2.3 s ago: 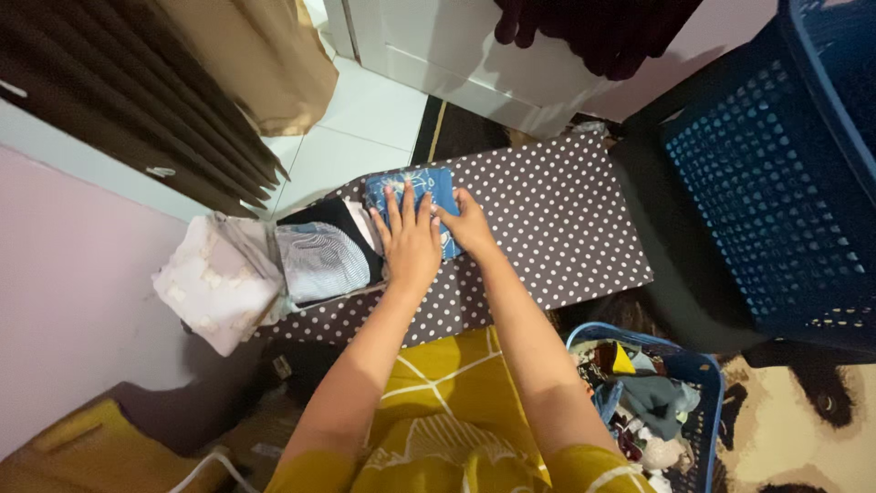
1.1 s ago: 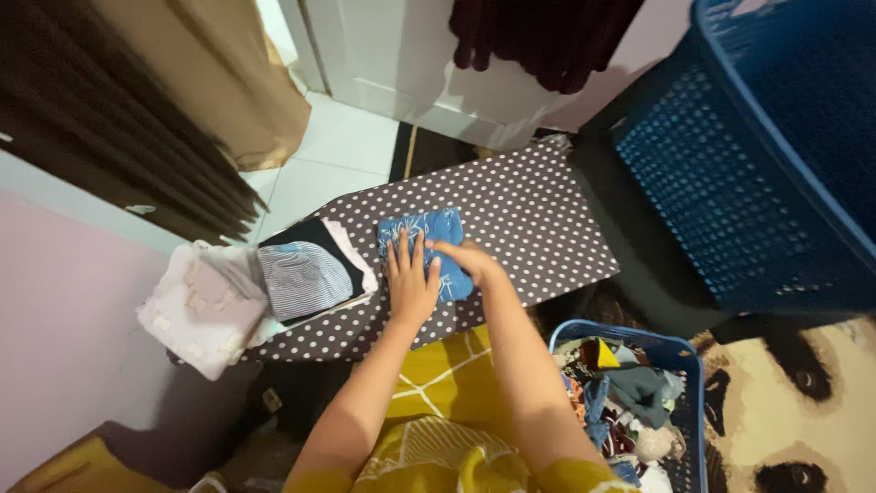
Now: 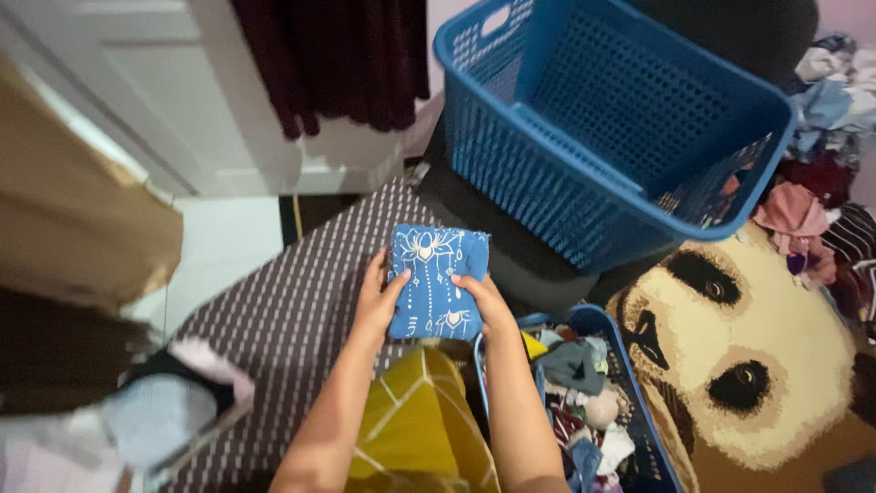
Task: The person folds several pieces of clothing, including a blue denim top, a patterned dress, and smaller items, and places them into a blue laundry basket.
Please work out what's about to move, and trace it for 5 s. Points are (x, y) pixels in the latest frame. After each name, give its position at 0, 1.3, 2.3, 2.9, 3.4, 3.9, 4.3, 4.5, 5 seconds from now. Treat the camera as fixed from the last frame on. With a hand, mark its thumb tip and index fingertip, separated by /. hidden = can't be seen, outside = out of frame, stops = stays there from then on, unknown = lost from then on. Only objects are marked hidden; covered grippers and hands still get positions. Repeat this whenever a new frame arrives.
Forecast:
folded blue patterned garment: (438, 282) (525, 111) (516, 155) stops
folded pale pink garment: (41, 463) (41, 463) (41, 463) (41, 463) outside outside outside outside (241, 209)
left hand: (405, 276)/(387, 255) (512, 30)/(514, 12) (371, 71)/(359, 45) (67, 461)/(42, 460) outside outside outside outside (252, 241)/(234, 236)
right hand: (456, 280)/(454, 261) (532, 110)/(523, 109) (450, 21)/outside (99, 356)/(60, 330) outside outside (118, 482)/(120, 476) (103, 426)/(113, 424) (300, 184)/(281, 197)

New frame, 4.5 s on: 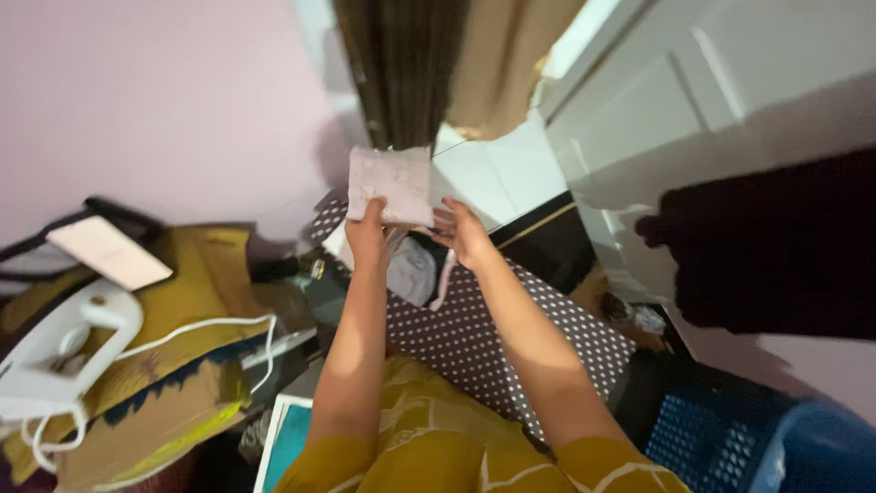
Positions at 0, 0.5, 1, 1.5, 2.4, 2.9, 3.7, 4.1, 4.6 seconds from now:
folded pale pink garment: (390, 185) (780, 340) outside (798, 488) (791, 467) hidden hidden hidden hidden
stack of striped and black folded clothes: (416, 271) (416, 271) (416, 271) (416, 271) (416, 271) (416, 271) (417, 271) (417, 271) (447, 284)
stack of folded white cloths: (338, 244) (338, 244) (338, 244) (338, 244) (338, 244) (338, 244) (362, 230) (361, 236) (405, 246)
left hand: (380, 200)/(374, 190) (703, 330)/(694, 302) outside outside outside (736, 354)/(739, 331) (352, 223)/(340, 191) (366, 241)/(335, 220) (415, 259)/(402, 235)
right hand: (450, 201)/(442, 197) (762, 343)/(723, 308) outside (725, 465)/(723, 440) (761, 450)/(762, 440) outside (414, 281)/(460, 256) (418, 282)/(458, 272) (454, 300)/(467, 288)

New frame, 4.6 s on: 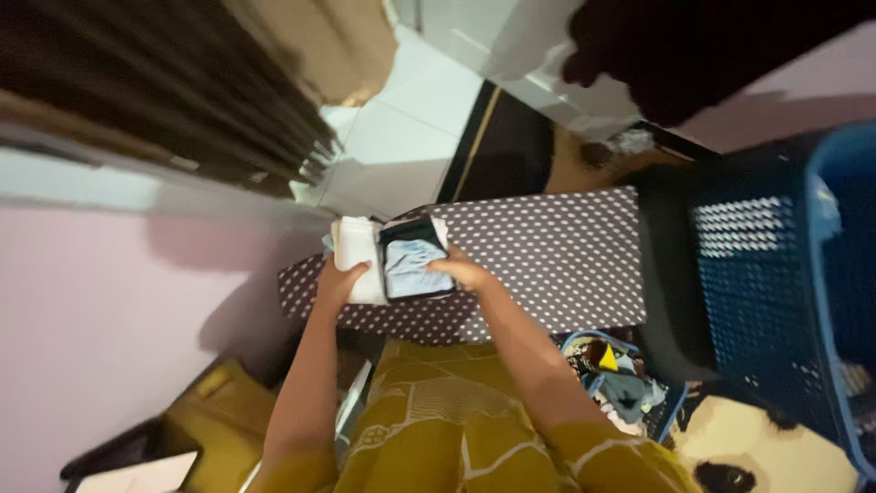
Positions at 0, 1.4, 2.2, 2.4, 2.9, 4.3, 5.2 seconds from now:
stack of striped and black folded clothes: (415, 260) (730, 312) (793, 323) stops
stack of folded white cloths: (357, 259) outside outside outside (783, 291) outside outside
left hand: (367, 266)/(344, 254) outside outside outside outside/(875, 217) outside (786, 440)/(798, 434)
right hand: (427, 270)/(433, 250) (742, 331)/(727, 311) outside (874, 308)/(860, 279) (788, 301)/(778, 284) outside (803, 478)/(800, 468)

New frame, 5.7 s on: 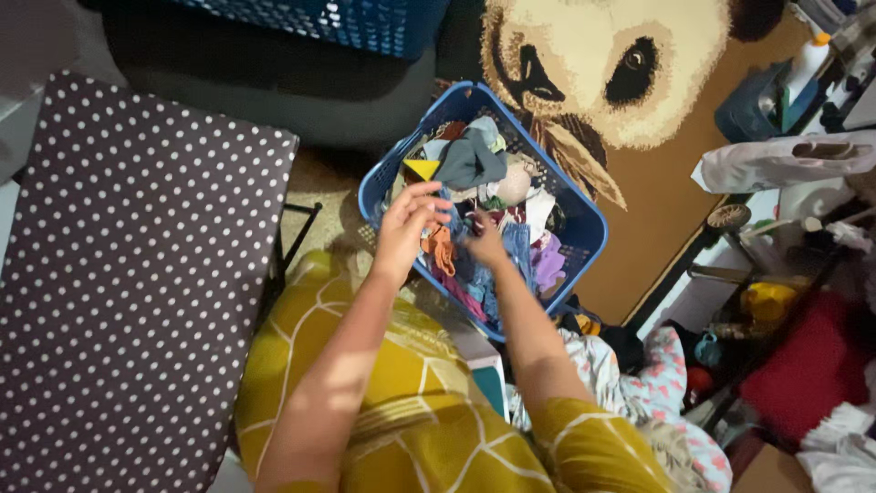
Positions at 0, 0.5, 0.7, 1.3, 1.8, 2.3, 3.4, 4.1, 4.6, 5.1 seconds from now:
blue denim top: (501, 267) (456, 261) (381, 229) (63, 349) (146, 424) (62, 465) (19, 339) (76, 339) (134, 359) (151, 392)
left hand: (428, 207)/(437, 189) (353, 190)/(361, 172) (319, 179)/(329, 157) (253, 235)/(262, 221) (217, 308)/(205, 259) (229, 335)/(222, 293) (137, 334)/(131, 315) (135, 325)/(130, 316) (189, 345)/(184, 347) (203, 338)/(205, 340)
right hand: (460, 232)/(473, 209) (512, 217)/(505, 225) (503, 184)/(492, 181) (287, 183)/(273, 157) (319, 223)/(305, 191) (322, 149)/(289, 115) (196, 242)/(179, 230) (152, 298)/(140, 284) (192, 335)/(182, 323) (200, 333)/(198, 327)

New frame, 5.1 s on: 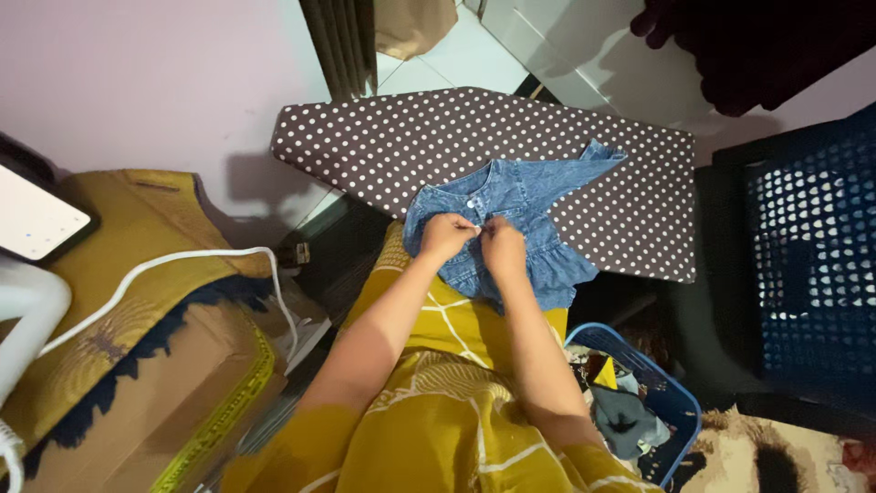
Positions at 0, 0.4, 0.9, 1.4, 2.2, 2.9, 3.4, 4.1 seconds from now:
blue denim top: (504, 226) (491, 224) (501, 224) (503, 220) (508, 221) (511, 216) (509, 217) (515, 213)
left hand: (478, 230)/(470, 229) (472, 228)/(471, 227) (479, 228)/(478, 226) (479, 226)/(477, 225) (481, 226)/(468, 232) (479, 244)/(483, 228) (486, 201)/(478, 198) (491, 203)/(489, 203)
right hand: (486, 229)/(490, 226) (484, 232)/(489, 234) (487, 233)/(487, 232) (492, 236)/(489, 234) (487, 235)/(494, 236) (483, 219)/(502, 211) (494, 217)/(495, 216) (499, 212)/(498, 211)

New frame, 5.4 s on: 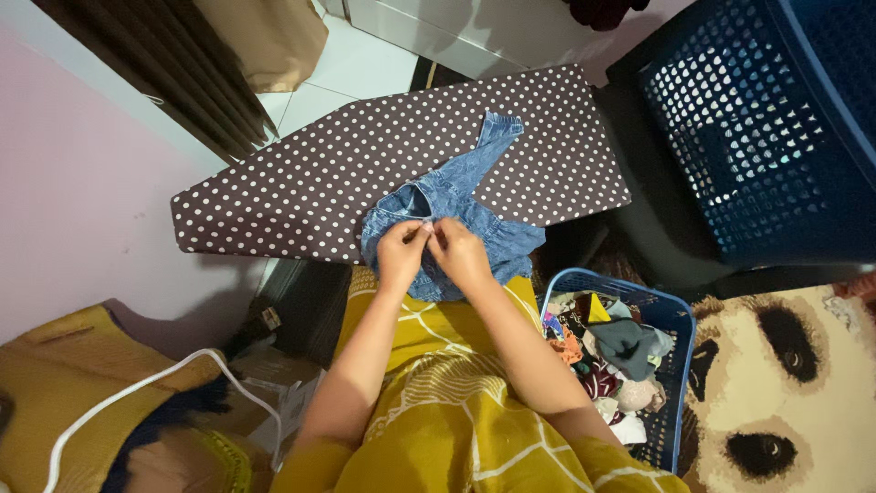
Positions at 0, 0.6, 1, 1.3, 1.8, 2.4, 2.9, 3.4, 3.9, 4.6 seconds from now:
blue denim top: (452, 219) (443, 228) (445, 242) (517, 225) (742, 174) (439, 171) (451, 154) (465, 145) (478, 159) (470, 153)
left hand: (428, 226)/(424, 224) (376, 222)/(341, 210) (398, 227)/(393, 215) (478, 185)/(489, 169) (732, 31)/(766, 14) (328, 144)/(334, 136) (413, 237)/(416, 232) (397, 249)/(414, 225) (389, 237)/(393, 219) (388, 232)/(385, 216)
right hand: (431, 235)/(438, 232) (482, 192)/(478, 188) (451, 212)/(455, 179) (622, 206)/(632, 201) (835, 249)/(840, 266) (415, 259)/(408, 238) (485, 218)/(489, 189) (492, 195)/(493, 164) (579, 230)/(571, 207) (565, 238)/(562, 237)

